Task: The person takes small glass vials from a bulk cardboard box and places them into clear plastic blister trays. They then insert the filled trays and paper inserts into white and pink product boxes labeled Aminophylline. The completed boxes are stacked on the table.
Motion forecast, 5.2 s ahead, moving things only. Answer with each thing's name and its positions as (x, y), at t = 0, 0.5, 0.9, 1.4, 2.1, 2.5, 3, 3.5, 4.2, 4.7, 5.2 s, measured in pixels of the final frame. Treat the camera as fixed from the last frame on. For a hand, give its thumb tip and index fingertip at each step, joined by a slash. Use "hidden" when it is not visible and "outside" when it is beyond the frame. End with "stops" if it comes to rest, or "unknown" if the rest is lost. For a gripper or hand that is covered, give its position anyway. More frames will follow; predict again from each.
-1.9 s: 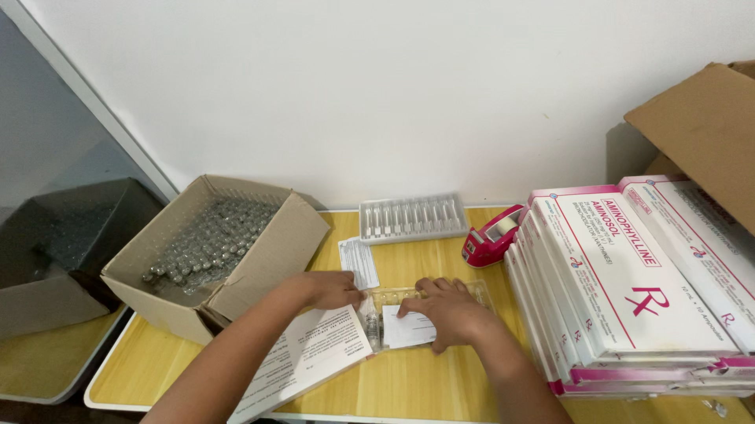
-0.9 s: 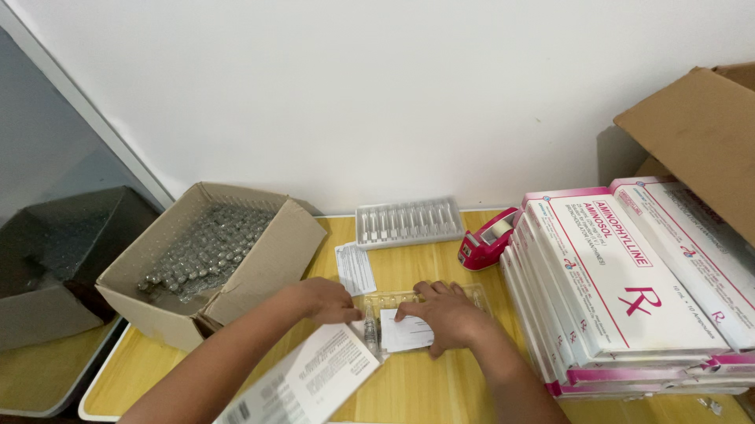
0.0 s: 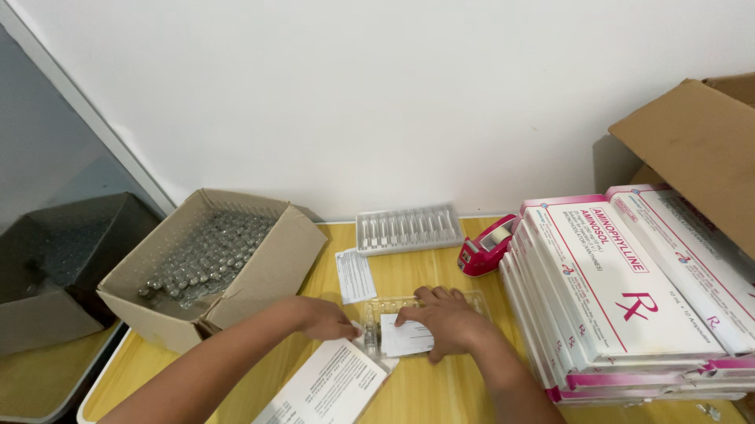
white and pink Aminophylline box: (319, 393) (318, 388) (312, 392) (310, 396) (309, 402) (310, 404) (296, 396) (296, 385) (299, 382) (332, 327) (389, 269)
clear blister tray of vials: (425, 323) (430, 317) (427, 319) (421, 326) (413, 329) (412, 330) (413, 330) (413, 331) (385, 343) (384, 294) (384, 233)
folded white paper insert: (406, 334) (408, 324) (405, 323) (402, 337) (398, 345) (395, 345) (394, 347) (389, 347) hidden hidden hidden
left hand: (359, 333)/(348, 339) (335, 327)/(339, 324) (351, 332)/(348, 332) (355, 337)/(350, 339) (342, 336)/(327, 315) (358, 384)/(336, 326) (350, 404)/(342, 317) (343, 400)/(351, 317) (356, 397)/(356, 309) (381, 325)/(336, 243) (423, 263)/(340, 216)
right hand: (438, 366)/(400, 326) (437, 361)/(406, 315) (430, 362)/(402, 314) (434, 370)/(396, 329) (434, 373)/(391, 337) (430, 375)/(387, 337) (431, 371)/(387, 338) (415, 383)/(369, 329) (389, 308)/(391, 292) (407, 266)/(402, 246) (418, 280)/(421, 249)

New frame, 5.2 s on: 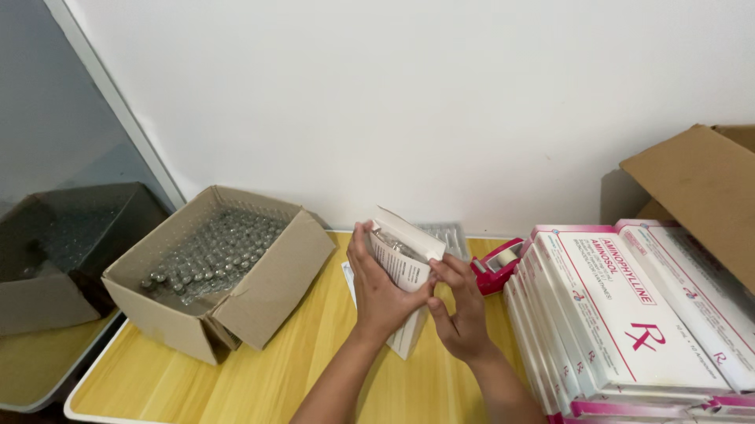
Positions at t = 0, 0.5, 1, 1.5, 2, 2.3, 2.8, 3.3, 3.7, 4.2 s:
white and pink Aminophylline box: (401, 280) (395, 278) (394, 280) (391, 283) (392, 283) (390, 284) (385, 280) (385, 278) (389, 284) (386, 295)
left hand: (435, 278)/(358, 224) (428, 282)/(370, 238) (430, 280)/(378, 245) (432, 281)/(377, 246) (432, 280)/(378, 247) (432, 279)/(375, 248) (432, 274)/(358, 263) (434, 269)/(349, 259) (410, 271)/(347, 236) (359, 249)/(363, 245)
right hand: (429, 293)/(434, 264) (445, 266)/(441, 243) (411, 254)/(408, 247) (406, 264)/(409, 254) (408, 260)/(419, 255) (409, 263)/(418, 259) (406, 263)/(418, 259) (408, 261)/(410, 253) (414, 258)/(417, 252) (406, 270)/(410, 271)

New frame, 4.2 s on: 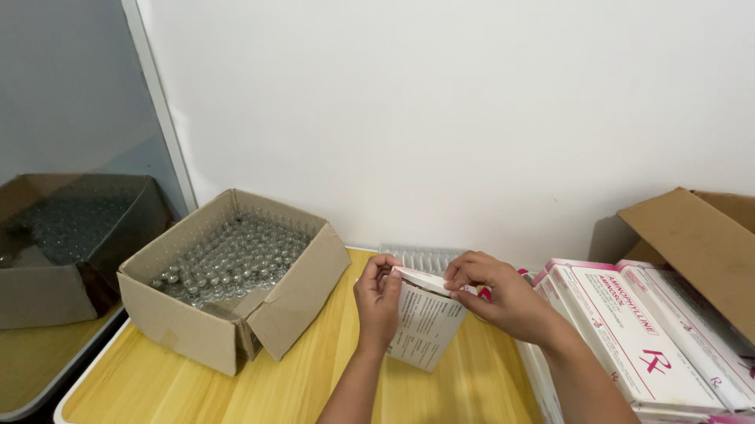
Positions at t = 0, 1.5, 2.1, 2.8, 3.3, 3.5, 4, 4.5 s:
white and pink Aminophylline box: (425, 318) (429, 318) (430, 320) (419, 317) (395, 295) (445, 277) (597, 327) (621, 339)
left hand: (397, 269)/(399, 266) (421, 288)/(406, 276) (424, 285)/(402, 288) (408, 280)/(387, 262) (386, 303)/(382, 299) (436, 283)/(429, 275) (588, 323)/(542, 281) (602, 315)/(553, 263)
right hand: (452, 295)/(455, 296) (452, 303)/(455, 278) (452, 310)/(438, 287) (446, 300)/(440, 277) (441, 351)/(455, 318) (473, 377)/(503, 340) (646, 387)/(734, 367) (630, 395)/(664, 374)

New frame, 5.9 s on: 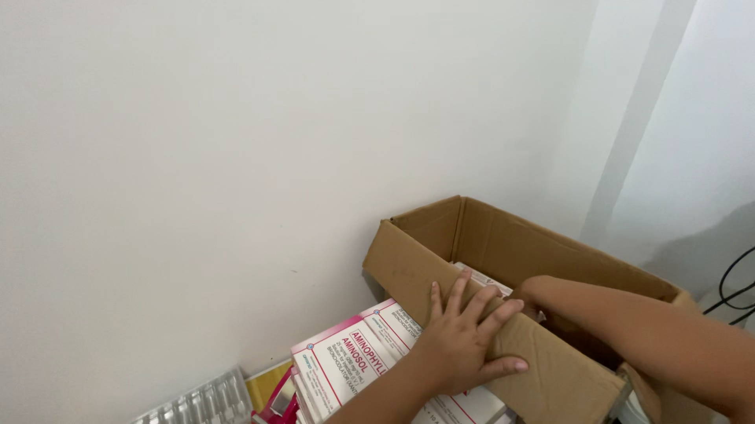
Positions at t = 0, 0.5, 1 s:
right hand: (488, 323)/(486, 309) (489, 317)/(478, 308) (536, 207)/(524, 188)

